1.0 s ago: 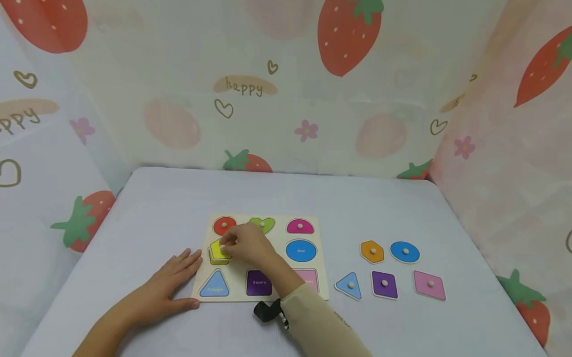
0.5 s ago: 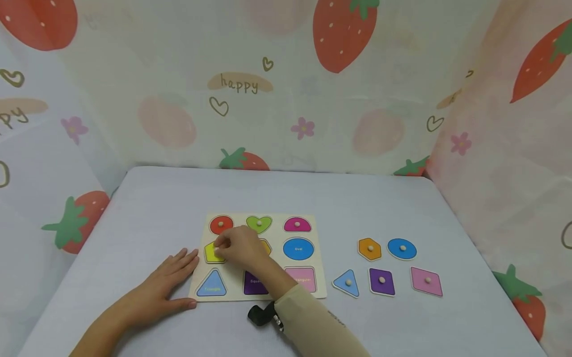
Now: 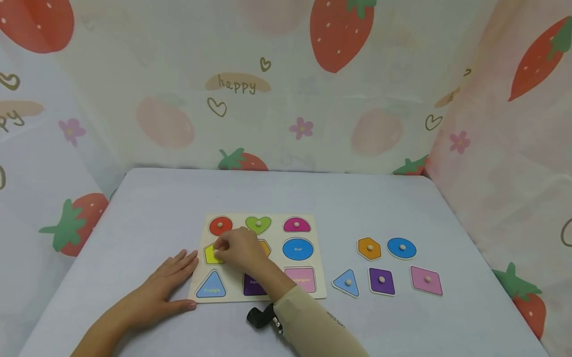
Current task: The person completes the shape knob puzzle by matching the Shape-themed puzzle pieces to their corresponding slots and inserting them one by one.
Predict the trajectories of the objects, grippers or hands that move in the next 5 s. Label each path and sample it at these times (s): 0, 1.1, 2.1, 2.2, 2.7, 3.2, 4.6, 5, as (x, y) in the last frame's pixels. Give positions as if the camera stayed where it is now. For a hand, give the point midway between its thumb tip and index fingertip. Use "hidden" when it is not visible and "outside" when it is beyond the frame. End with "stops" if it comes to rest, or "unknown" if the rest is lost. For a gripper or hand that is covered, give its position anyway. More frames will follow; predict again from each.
right hand: (218, 246) (230, 239) (310, 238) (318, 236) (349, 227) (359, 235) stops

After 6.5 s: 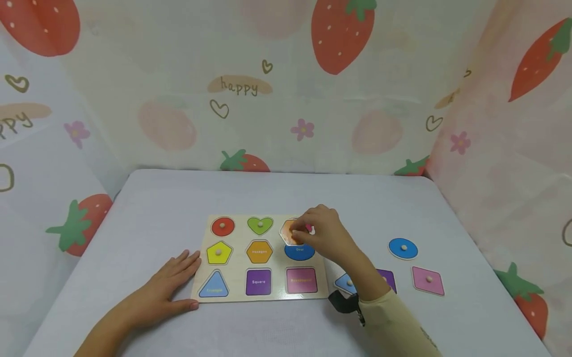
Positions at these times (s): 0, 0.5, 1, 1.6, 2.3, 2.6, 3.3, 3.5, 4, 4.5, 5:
orange hexagon puzzle piece: (293, 232) (269, 239) (262, 249) stops
right hand: (288, 230) (267, 235) (260, 243) (255, 246) (255, 246) (255, 246) (257, 247) (259, 246) (293, 240) (343, 230) (378, 227)

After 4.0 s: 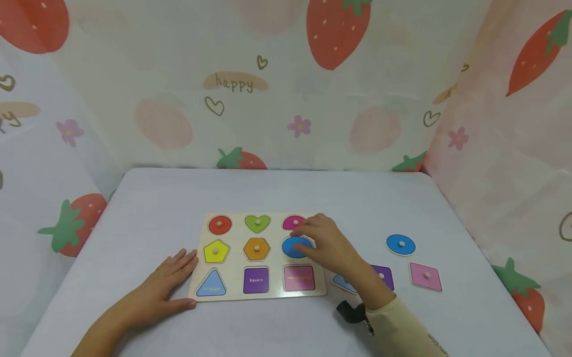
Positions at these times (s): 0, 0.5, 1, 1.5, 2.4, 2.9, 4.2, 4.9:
blue oval puzzle piece: (401, 245) (401, 245) (401, 245) (401, 245) (395, 241) (379, 228) (304, 216) (298, 234)
right hand: (290, 239) (340, 227) (376, 224) (388, 236) (385, 236) (369, 225) (299, 213) (293, 230)

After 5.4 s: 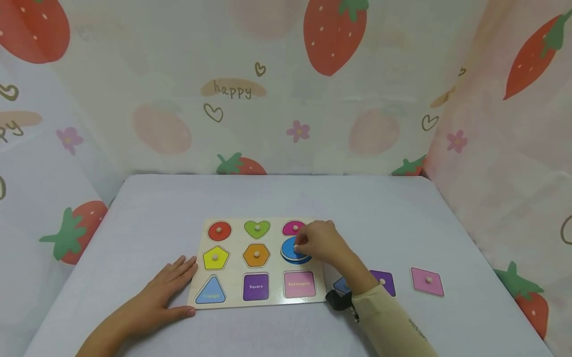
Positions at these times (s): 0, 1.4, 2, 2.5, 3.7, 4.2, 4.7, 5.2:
light blue triangle puzzle piece: (342, 286) (342, 286) (342, 286) (342, 286) (348, 285) (345, 277) (322, 264) (299, 259)
right hand: (292, 242) (292, 247) (294, 248) (319, 256) (340, 278) (337, 270) (315, 258) (295, 255)

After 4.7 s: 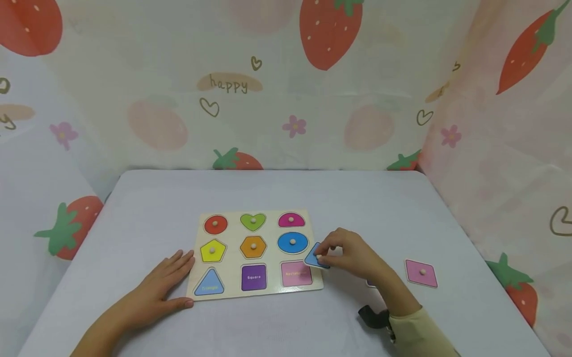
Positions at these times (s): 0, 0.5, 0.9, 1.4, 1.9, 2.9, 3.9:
light blue triangle puzzle piece: (317, 257) (296, 252) (281, 248) (264, 243) (239, 246) (213, 271) (208, 283)
right hand: (311, 252) (291, 249) (278, 245) (264, 240) (239, 242) (214, 263) (208, 275)

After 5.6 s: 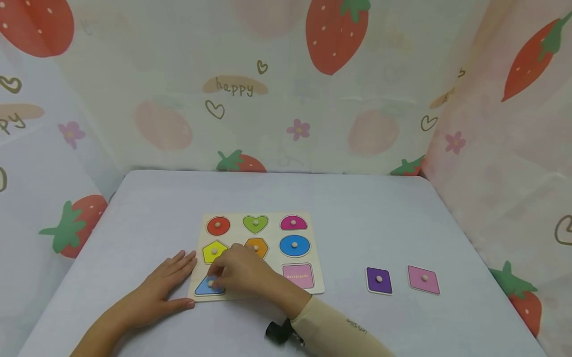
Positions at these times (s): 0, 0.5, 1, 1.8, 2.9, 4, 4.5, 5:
purple square puzzle piece: (379, 281) (379, 281) (379, 281) (379, 281) (379, 280) (377, 273) (377, 262) (375, 258)
right hand: (212, 275) (247, 257) (297, 253) (347, 254) (367, 272) (366, 265) (367, 256) (365, 252)

